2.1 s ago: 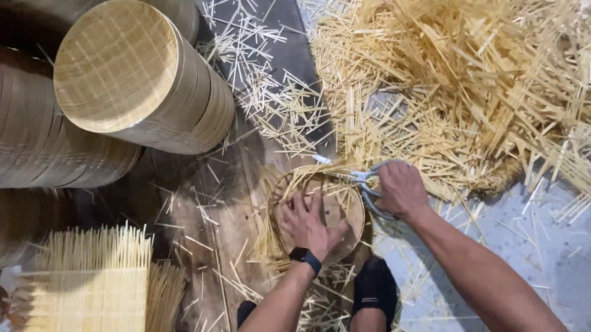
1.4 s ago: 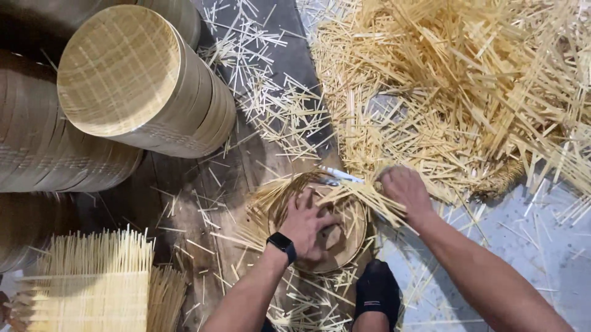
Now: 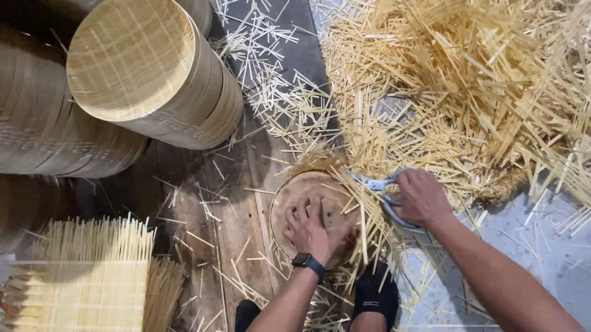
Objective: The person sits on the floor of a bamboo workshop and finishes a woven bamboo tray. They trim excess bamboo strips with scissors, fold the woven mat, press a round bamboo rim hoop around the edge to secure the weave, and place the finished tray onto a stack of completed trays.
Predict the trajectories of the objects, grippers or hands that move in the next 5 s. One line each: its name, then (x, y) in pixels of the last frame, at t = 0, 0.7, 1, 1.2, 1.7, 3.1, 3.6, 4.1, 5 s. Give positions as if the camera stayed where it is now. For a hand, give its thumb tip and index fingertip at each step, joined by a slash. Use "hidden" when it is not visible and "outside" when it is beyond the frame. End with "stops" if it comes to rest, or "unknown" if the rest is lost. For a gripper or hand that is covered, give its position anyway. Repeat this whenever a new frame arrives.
large metal scissors: (379, 186) (381, 188) (372, 185) (374, 190) (424, 190) (425, 214) stops
straw hand broom: (506, 184) (506, 184) (506, 184) (506, 184) (506, 184) (506, 184) outside outside (578, 135)
heap of bamboo offcuts: (466, 88) (466, 88) (466, 88) (466, 88) (466, 88) (466, 88) (466, 88) (464, 70) outside
left hand: (350, 229)/(319, 196) (330, 253)/(336, 211) (323, 259)/(344, 221) (345, 250)/(339, 221) (327, 248)/(338, 231) (321, 245)/(332, 223) (320, 226)/(329, 217) (320, 219)/(329, 212) (312, 171)/(308, 165)
right hand: (386, 200)/(399, 183) (397, 200)/(403, 185) (393, 199)/(398, 194) (396, 196)/(400, 184) (420, 196)/(427, 190) (492, 187)/(500, 193) outside unknown

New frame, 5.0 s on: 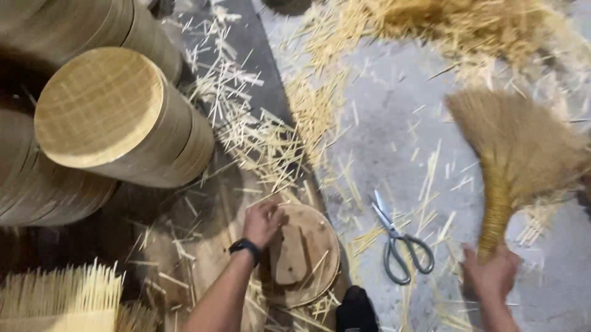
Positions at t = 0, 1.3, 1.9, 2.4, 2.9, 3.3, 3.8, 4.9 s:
round woven bamboo tray: (295, 255) (289, 268) (282, 255) (282, 261) (279, 257) (164, 238) (283, 255) (168, 177)
round wooden mold with handle: (294, 255) (285, 269) (279, 257) (288, 279) (305, 277) (310, 265) (324, 309) (299, 274)
straw hand broom: (501, 171) (497, 202) stops
left hand: (280, 209)/(277, 203) (243, 254)/(241, 254) (275, 298)/(280, 300) (273, 314)/(259, 281) (257, 257)/(262, 239) (73, 241)/(98, 248) (234, 218)/(239, 215) (321, 328)/(318, 304)
right hand: (456, 247)/(473, 242) (337, 259)/(335, 259) (327, 273)/(324, 278) (303, 265)/(317, 243) (327, 263)/(323, 246) (345, 271)/(335, 264) (354, 276)/(345, 281) unknown

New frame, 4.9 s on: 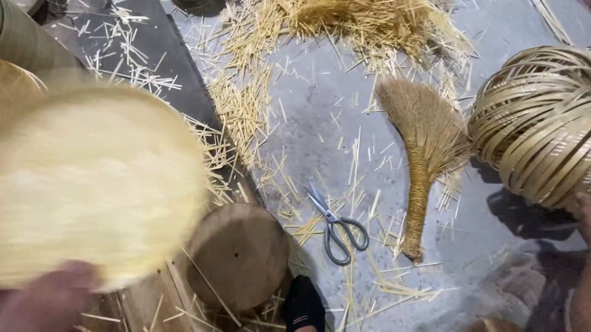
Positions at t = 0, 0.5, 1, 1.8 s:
large metal scissors: (332, 220) (332, 220) (332, 220) (343, 231)
round woven bamboo tray: (92, 187) outside outside outside
left hand: (283, 312)/(278, 289) (12, 225)/(27, 213) outside outside

